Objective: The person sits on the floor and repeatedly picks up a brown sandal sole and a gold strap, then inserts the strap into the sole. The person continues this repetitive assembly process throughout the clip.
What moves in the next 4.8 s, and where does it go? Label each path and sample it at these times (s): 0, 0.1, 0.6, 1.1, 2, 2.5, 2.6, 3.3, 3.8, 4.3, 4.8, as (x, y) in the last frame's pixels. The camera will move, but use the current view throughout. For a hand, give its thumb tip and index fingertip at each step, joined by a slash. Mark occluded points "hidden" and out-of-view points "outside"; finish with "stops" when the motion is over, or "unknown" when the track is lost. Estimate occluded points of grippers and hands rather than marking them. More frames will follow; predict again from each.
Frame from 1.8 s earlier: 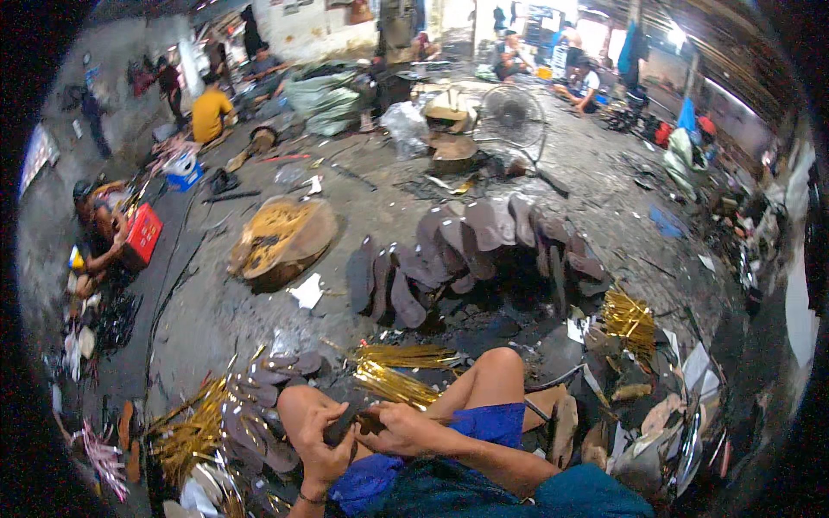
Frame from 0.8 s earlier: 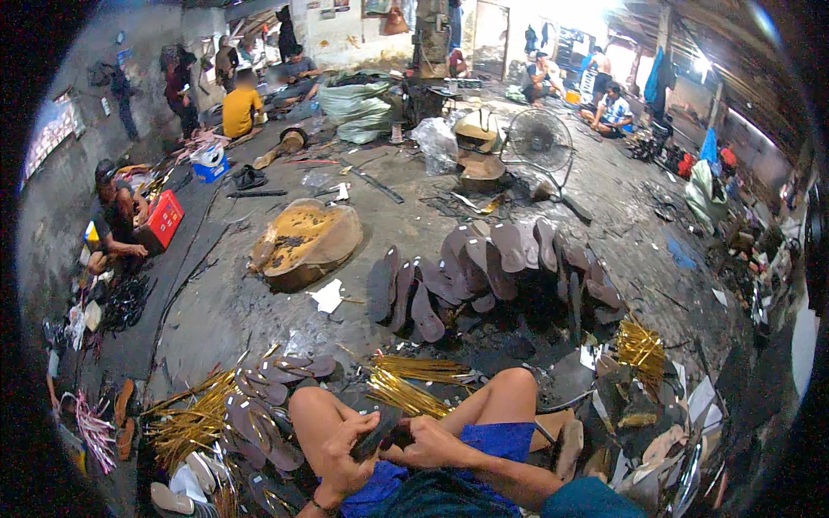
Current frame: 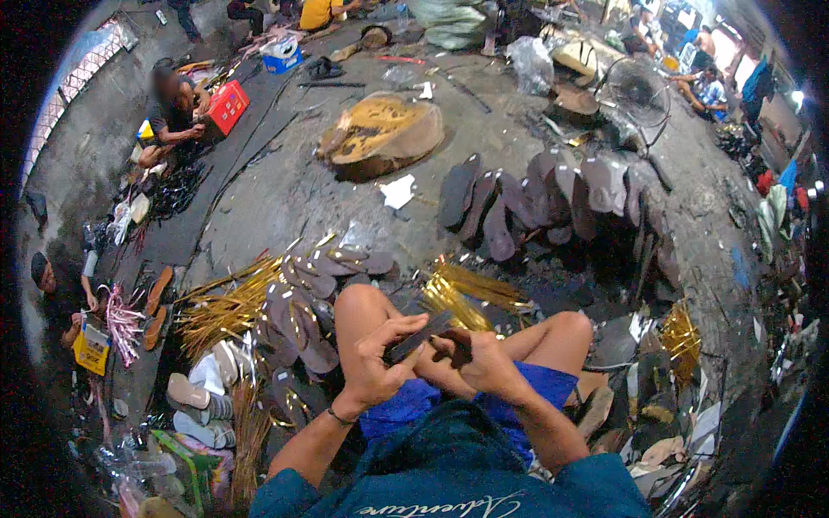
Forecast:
brown sandal sole: (417, 338) (423, 339) (433, 344) (420, 299) (407, 254) (417, 283) (419, 284) (435, 336) (402, 361) (424, 378) (444, 379)
gold strap: hidden hidden hidden (451, 276) (446, 259) (456, 253) (456, 256) (496, 310) (448, 383) (444, 389) (458, 385)
left hand: (420, 349)/(427, 324) (423, 349)/(429, 326) (435, 355)/(429, 337) (421, 347)/(401, 320) (421, 314)/(405, 288) (426, 329)/(406, 304) (428, 330)/(407, 302) (424, 382)/(419, 338) (389, 358)/(364, 332) (430, 391)/(427, 362) (443, 384)/(441, 349)
right hand: (433, 359)/(436, 345) (431, 359)/(435, 343) (460, 367)/(450, 340) (464, 284)/(464, 276) (439, 318)/(445, 308) (441, 323)/(449, 322) (442, 327)/(446, 322) (493, 318)/(497, 303) (444, 353)/(440, 344) (454, 376)/(459, 369) (468, 377)/(472, 368)

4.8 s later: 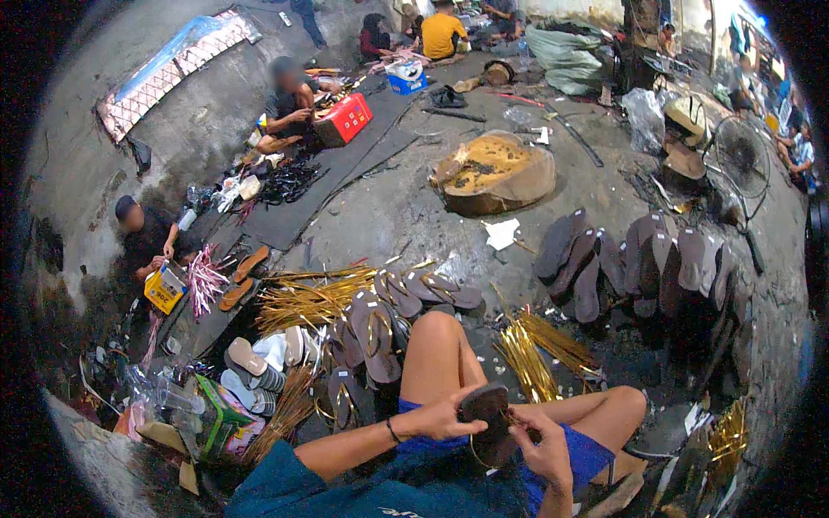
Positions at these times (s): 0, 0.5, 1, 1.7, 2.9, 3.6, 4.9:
brown sandal sole: (488, 421) (536, 410) (346, 374) hidden hidden hidden hidden
gold strap: (499, 430) (555, 397) (353, 364) hidden hidden hidden hidden
brown sandal sole: (587, 291) (587, 291) (587, 291) (439, 345) (429, 404) stops
gold strap: hidden hidden hidden hidden (512, 359) (487, 381) (486, 349)
left hand: (485, 425)/(497, 393) (494, 429)/(507, 403) (337, 397)/(315, 359) (448, 337)/(423, 314) (500, 368)/(502, 352) (464, 325)/(462, 305) (483, 320)/(481, 300)
right hand: (512, 425)/(518, 418) (568, 390)/(577, 369) (548, 313)/(566, 299) (529, 358)/(539, 358) (509, 362)/(506, 355) (520, 370)/(517, 366) (501, 378)/(499, 367)

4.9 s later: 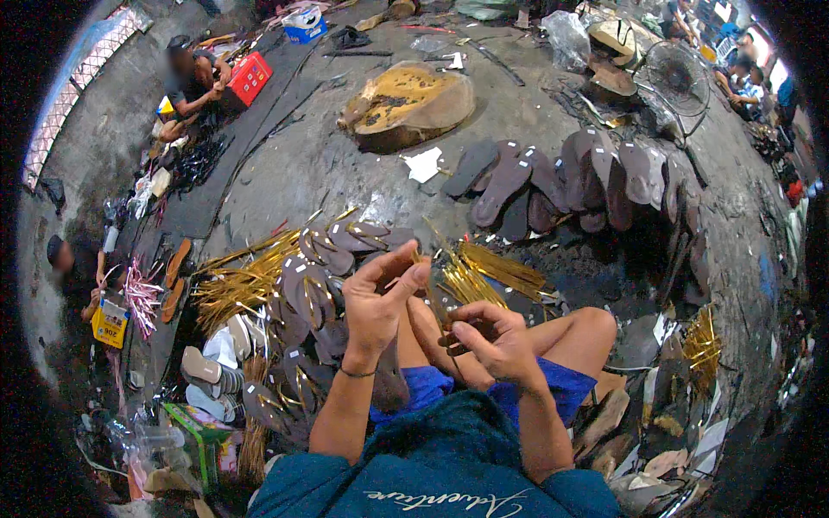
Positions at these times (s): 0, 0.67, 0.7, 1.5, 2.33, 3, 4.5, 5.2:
brown sandal sole: (389, 382) (385, 346) (396, 339) (415, 315) (440, 303) (428, 251) (453, 274) (452, 358)
gold strap: (433, 300) (445, 301) (445, 301) (433, 309) (459, 301) (449, 222) (476, 270) (462, 372)
left hand: (421, 269)/(413, 246) (384, 324)/(361, 293) (391, 322)/(369, 291) (406, 322)/(403, 311) (440, 319)/(436, 294) (443, 297)/(425, 262) (442, 329)/(439, 292) (455, 364)/(456, 339)
right hand: (457, 328)/(451, 315) (449, 315)/(449, 302) (450, 316)/(449, 304) (426, 321)/(431, 310) (456, 318)/(458, 303) (491, 307)/(491, 303) (480, 315)/(482, 301) (478, 357)/(483, 344)

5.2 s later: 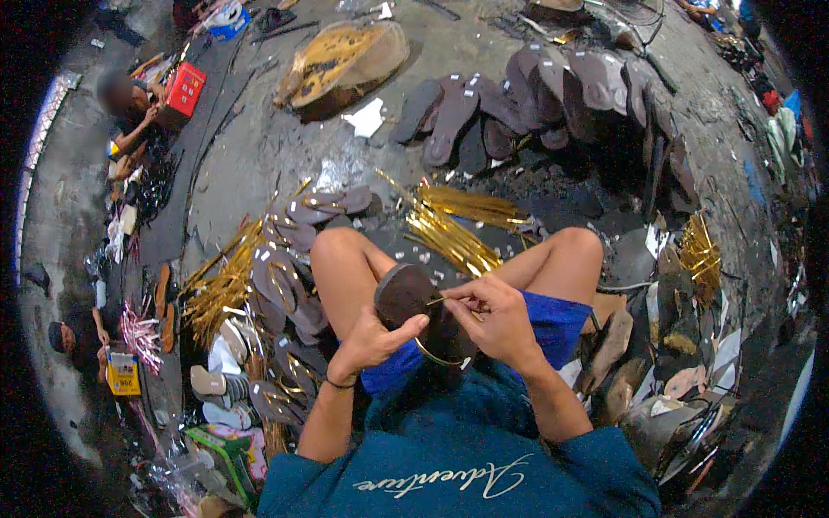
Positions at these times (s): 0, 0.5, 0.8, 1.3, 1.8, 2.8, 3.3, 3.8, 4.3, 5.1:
brown sandal sole: (421, 313) (435, 329) (438, 330) (464, 278) (414, 287) hidden hidden hidden hidden hidden
gold strap: (438, 326) (454, 349) (451, 360) (484, 242) (414, 262) hidden hidden hidden hidden hidden
brown sandal sole: (451, 123) (451, 123) (451, 123) (451, 123) (451, 123) (407, 150) (410, 248) (353, 306) (360, 318) (360, 318)
gold strap: hidden hidden hidden hidden hidden hidden hidden (451, 236) (443, 252) (427, 257)
left hand: (427, 319)/(423, 292) (441, 342)/(438, 303) (442, 339)/(439, 297) (410, 321)/(429, 298) (415, 319)/(391, 277) (414, 139)/(406, 131) (410, 284)/(407, 249) (344, 295)/(312, 276) (396, 245)/(380, 220) (402, 200)/(400, 182)
right hand: (451, 306)/(454, 291) (461, 333)/(468, 329) (471, 329)/(471, 318) (504, 236)/(503, 219) (421, 231)/(430, 199) (429, 213)/(429, 193) (431, 268)/(436, 250) (456, 227)/(459, 226) (438, 231)/(435, 224) (434, 254)/(425, 239)

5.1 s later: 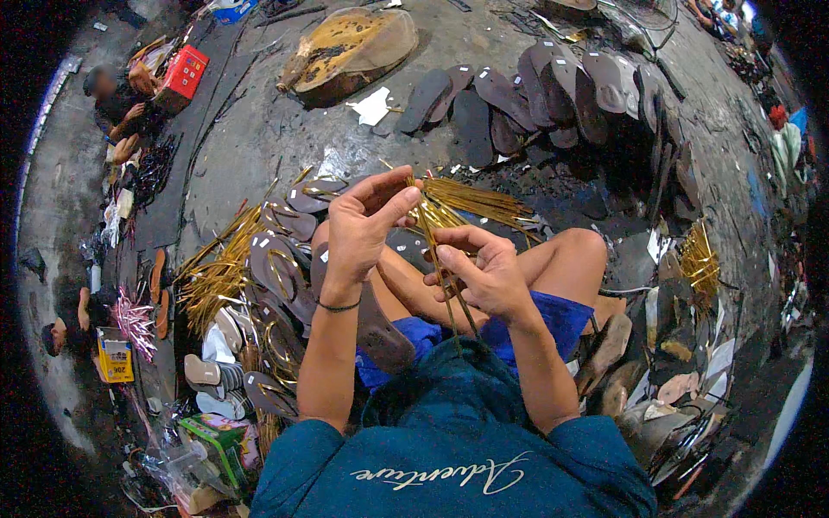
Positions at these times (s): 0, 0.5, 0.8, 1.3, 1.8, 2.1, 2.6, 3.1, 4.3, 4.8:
brown sandal sole: (368, 317) (357, 306) (361, 291) (378, 278) (380, 276) (391, 281) (415, 288) (388, 205) (407, 250) (420, 300)
gold strap: (435, 253) (404, 246) (387, 268) (405, 261) (404, 281) (413, 288) (440, 269) (426, 173) (460, 280) (440, 323)
left hand: (412, 193)/(410, 174) (338, 266)/(297, 244) (363, 281)/(338, 261) (381, 287)/(370, 272) (377, 286)/(369, 270) (396, 296)/(391, 275) (428, 294)/(414, 277) (405, 236)/(395, 216) (360, 273)/(341, 247) (431, 305)/(424, 277)
right hand: (442, 250)/(433, 234) (414, 254)/(413, 241) (388, 276)/(388, 261) (397, 271)/(406, 257) (398, 292)/(403, 276) (402, 296)/(412, 280) (458, 293)/(458, 272) (486, 227)/(489, 221) (533, 223)/(531, 209) (463, 304)/(463, 292)

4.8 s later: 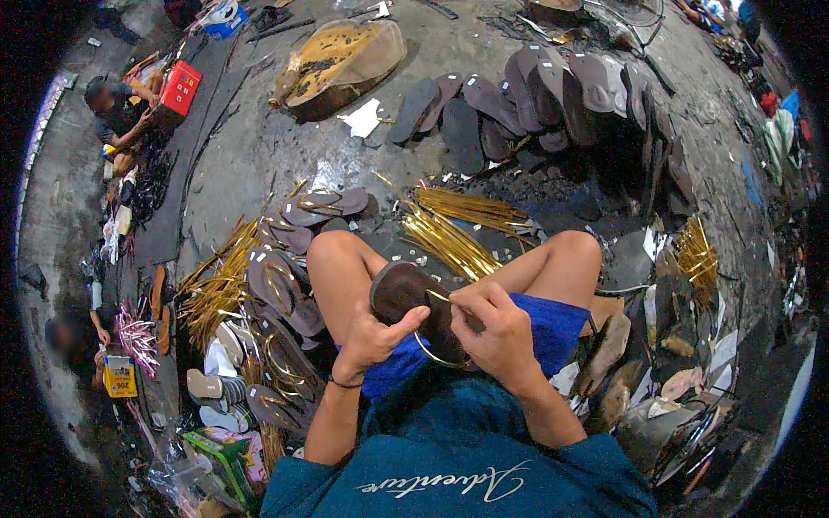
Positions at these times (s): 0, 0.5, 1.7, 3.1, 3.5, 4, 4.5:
brown sandal sole: (414, 308) (427, 323) (453, 309) hidden hidden hidden hidden
gold strap: (434, 330) (455, 331) (459, 280) hidden hidden hidden hidden
brown sandal sole: (521, 93) (521, 93) (521, 93) (536, 88) (466, 125) (324, 279) (333, 299)
gold strap: hidden hidden hidden hidden hidden (425, 216) (445, 209)
left hand: (425, 313)/(417, 286) (437, 329)/(433, 295) (451, 339)/(443, 296) (269, 323)/(230, 314) (430, 216)/(422, 190) (339, 306)/(289, 281) (354, 306)/(314, 277)
right hand: (456, 311)/(456, 299) (453, 324)/(456, 314) (471, 255)/(478, 234) (552, 96)/(566, 82) (494, 170)/(518, 149) (442, 239)/(443, 237) (455, 241)/(456, 238)

